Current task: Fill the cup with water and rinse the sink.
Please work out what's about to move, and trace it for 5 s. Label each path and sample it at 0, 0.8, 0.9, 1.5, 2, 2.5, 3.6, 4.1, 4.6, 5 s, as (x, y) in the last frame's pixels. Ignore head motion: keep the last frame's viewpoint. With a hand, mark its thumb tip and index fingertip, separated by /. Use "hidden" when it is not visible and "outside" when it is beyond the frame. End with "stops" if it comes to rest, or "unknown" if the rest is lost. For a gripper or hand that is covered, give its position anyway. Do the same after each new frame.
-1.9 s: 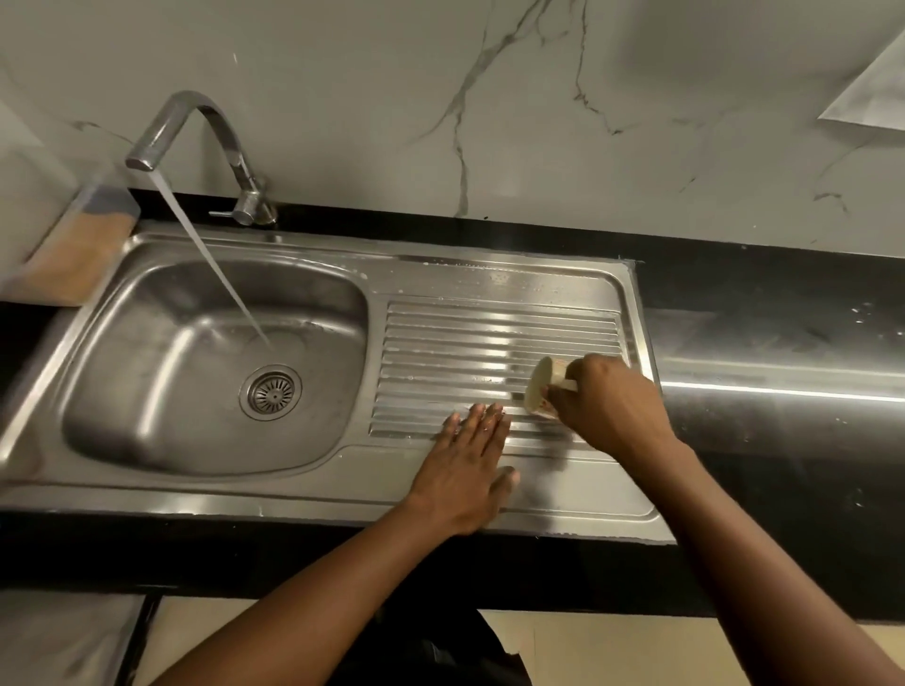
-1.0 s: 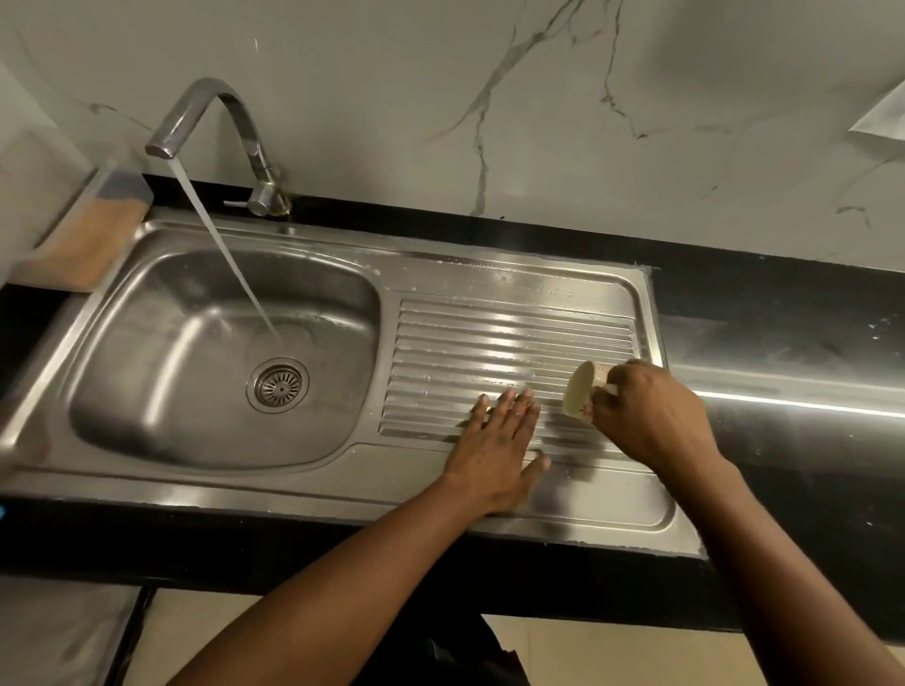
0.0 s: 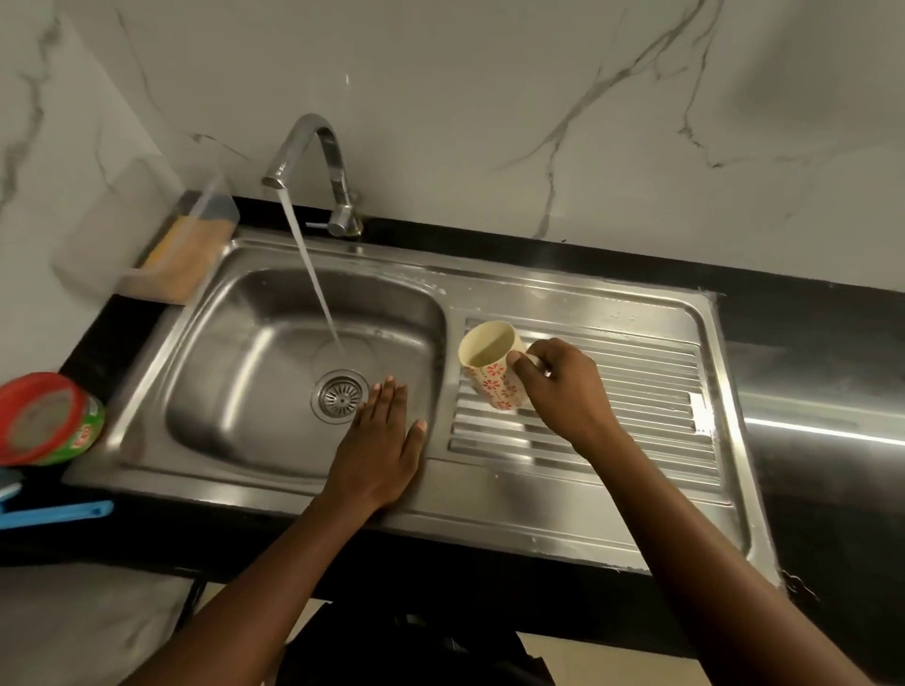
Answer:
cream mug with red flowers: (493, 365) (307, 268) (297, 257) (278, 242) (271, 234) (275, 236) (279, 236) (278, 237) (288, 248) (397, 303)
left hand: (419, 420)/(399, 383) (257, 297)/(271, 289) (245, 288)/(259, 280) (209, 256)/(231, 245) (200, 254)/(228, 245) (204, 251)/(236, 248) (210, 247)/(238, 242) (207, 249)/(236, 244) (223, 263)/(248, 254) (349, 302)/(360, 293)
right hand: (515, 354)/(520, 371) (324, 266)/(321, 279) (314, 260)/(311, 274) (296, 247)/(294, 265) (291, 242)/(286, 258) (295, 242)/(289, 258) (302, 246)/(291, 258) (300, 247)/(293, 260) (313, 258)/(302, 272) (421, 313)/(412, 338)

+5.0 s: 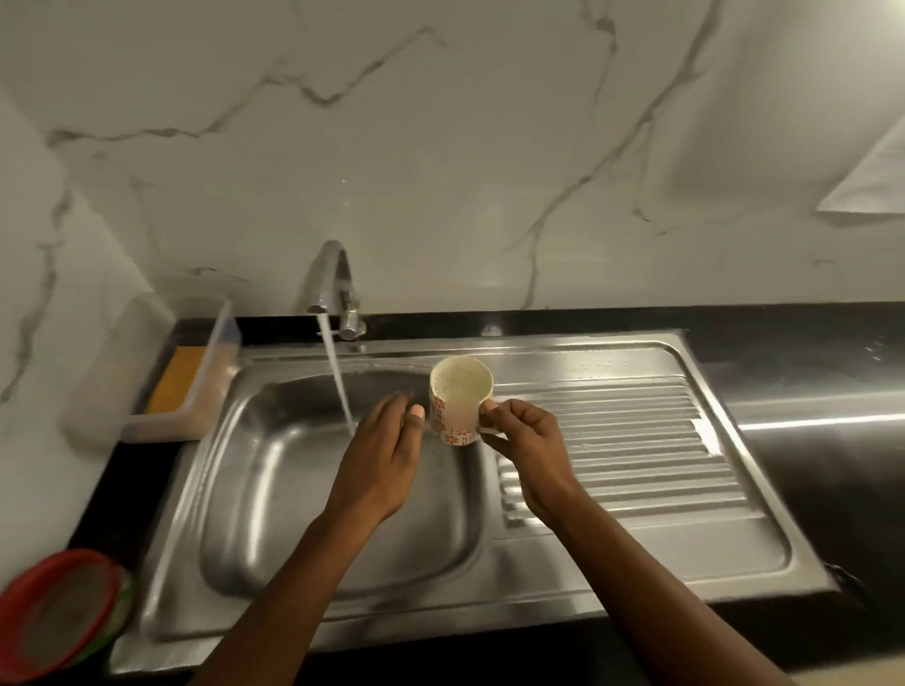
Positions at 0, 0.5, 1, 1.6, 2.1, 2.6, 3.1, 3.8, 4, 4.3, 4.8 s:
cream mug with red flowers: (461, 399) (694, 464) (777, 470) (773, 468) (754, 444) (744, 414) (726, 380) (718, 365) (714, 359) (678, 353) (713, 361)
left hand: (417, 407)/(415, 394) (629, 458)/(613, 429) (718, 469)/(705, 438) (701, 472)/(693, 430) (687, 457)/(665, 416) (699, 435)/(681, 395) (698, 411)/(676, 377) (696, 406)/(681, 370) (682, 385)/(666, 351) (632, 379)/(594, 356) (676, 389)/(657, 362)
right hand: (485, 404)/(483, 429) (730, 469)/(725, 501) (806, 468)/(805, 498) (796, 458)/(798, 481) (772, 434)/(776, 453) (755, 397)/(761, 421) (737, 361)/(744, 382) (725, 344)/(731, 361) (717, 341)/(724, 358) (680, 340)/(683, 353) (717, 341)/(722, 356)

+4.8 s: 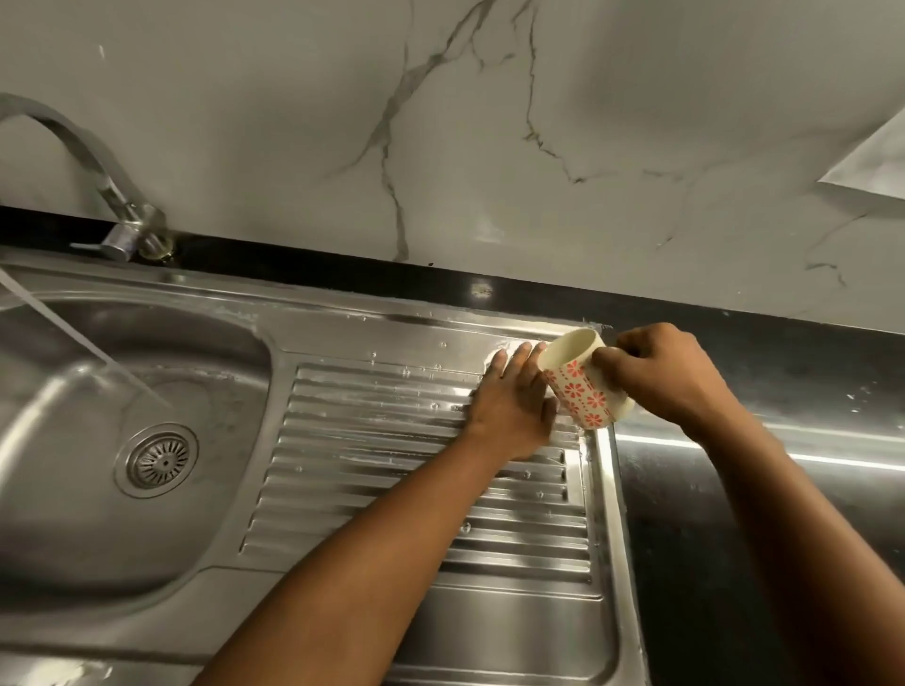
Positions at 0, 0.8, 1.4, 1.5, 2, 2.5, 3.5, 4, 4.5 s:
cream mug with red flowers: (581, 378) (558, 398) (505, 406) (498, 410) (606, 483) (462, 462) (584, 474) (552, 414) (616, 419)
left hand: (552, 401)/(547, 359) (527, 434)/(515, 393) (435, 425)/(426, 380) (394, 422)/(378, 376) (557, 508)/(553, 450) (393, 473)/(385, 423) (526, 467)/(517, 416) (359, 414)/(331, 372) (573, 442)/(572, 399)
right hand: (593, 350)/(597, 373) (577, 377)/(581, 402) (513, 401)/(527, 411) (509, 398)/(521, 417) (606, 458)/(622, 481) (467, 463)/(497, 469) (594, 446)/(601, 471) (560, 390)/(571, 413) (621, 378)/(629, 404)

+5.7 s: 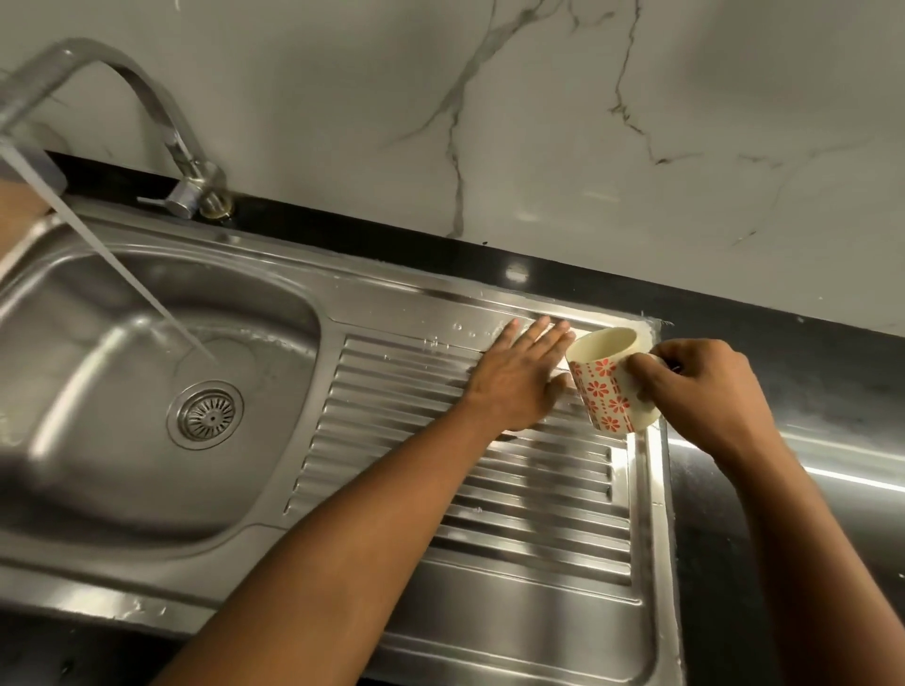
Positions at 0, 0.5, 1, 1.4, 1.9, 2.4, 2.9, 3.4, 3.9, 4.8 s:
cream mug with red flowers: (612, 380) (478, 335) (294, 275) (265, 280) (186, 257) (223, 296) (42, 244) (35, 238) (23, 227) (27, 228)
left hand: (564, 380)/(565, 335) (337, 324)/(321, 285) (276, 307)/(269, 271) (221, 332)/(225, 298) (116, 344)/(121, 364) (86, 322)/(112, 320) outside/(35, 309) outside outside/(1, 308) outside/(6, 320)
right hand: (625, 354)/(626, 380) (485, 311)/(496, 335) (267, 251)/(304, 241) (258, 254)/(280, 265) (150, 225)/(195, 219) (223, 278)/(247, 297) (63, 260)/(68, 274) (60, 256)/(57, 270) (47, 247)/(49, 257) (50, 246)/(52, 259)

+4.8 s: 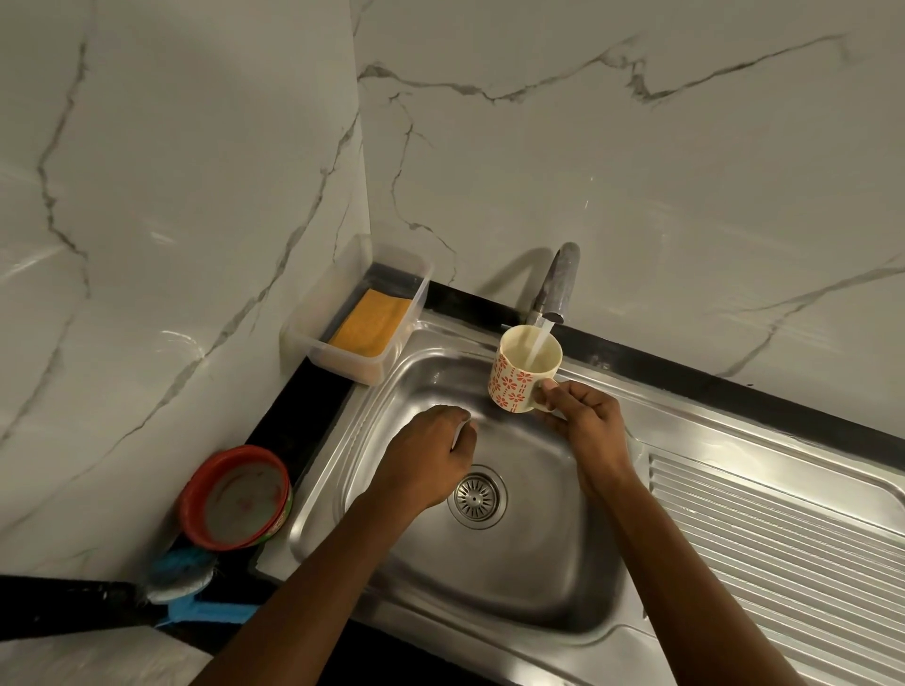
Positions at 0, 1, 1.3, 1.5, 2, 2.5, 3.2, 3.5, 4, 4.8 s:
cream mug with red flowers: (525, 368) (411, 463) (396, 437) (409, 445) (408, 408) (427, 414) (468, 460) (508, 496) (420, 499) (416, 528)
left hand: (469, 424)/(466, 424) (383, 506)/(359, 443) (377, 505)/(360, 440) (375, 506)/(367, 449) (382, 476)/(379, 413) (397, 456)/(400, 398) (407, 451)/(417, 406) (392, 477)/(410, 443) (358, 532)/(374, 489) (392, 584)/(358, 530)
right hand: (549, 385)/(534, 391) (427, 455)/(430, 470) (407, 427)/(413, 445) (421, 439)/(425, 454) (418, 399)/(421, 417) (440, 403)/(435, 417) (481, 461)/(474, 478) (517, 487)/(517, 508) (437, 492)/(443, 510) (416, 521)/(437, 521)

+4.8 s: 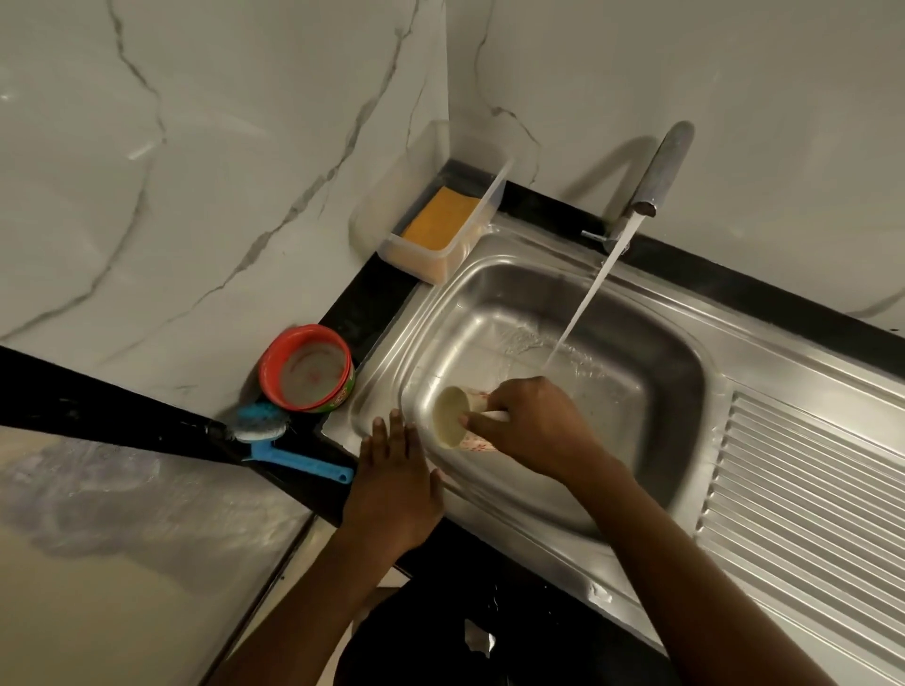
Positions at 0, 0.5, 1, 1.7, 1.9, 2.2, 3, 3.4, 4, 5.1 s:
cream mug with red flowers: (464, 420) (552, 436) (550, 454) (613, 474) (601, 458) (507, 429) (578, 332) (578, 319) (585, 313) (582, 335)
left hand: (437, 467)/(411, 416) (451, 444)/(435, 457) (501, 489)/(474, 504) (584, 539)/(552, 542) (550, 508)/(529, 512) (473, 450)/(465, 453) (505, 397)/(505, 384) (515, 374)/(515, 363) (530, 372)/(532, 354) (532, 367)/(530, 356)
right hand: (464, 412)/(485, 418) (555, 417)/(577, 445) (552, 466)/(564, 439) (616, 486)/(622, 452) (598, 447)/(618, 449) (517, 399)/(524, 424) (577, 346)/(567, 360) (575, 338)/(567, 355) (585, 330)/(577, 353) (586, 356)/(574, 371)

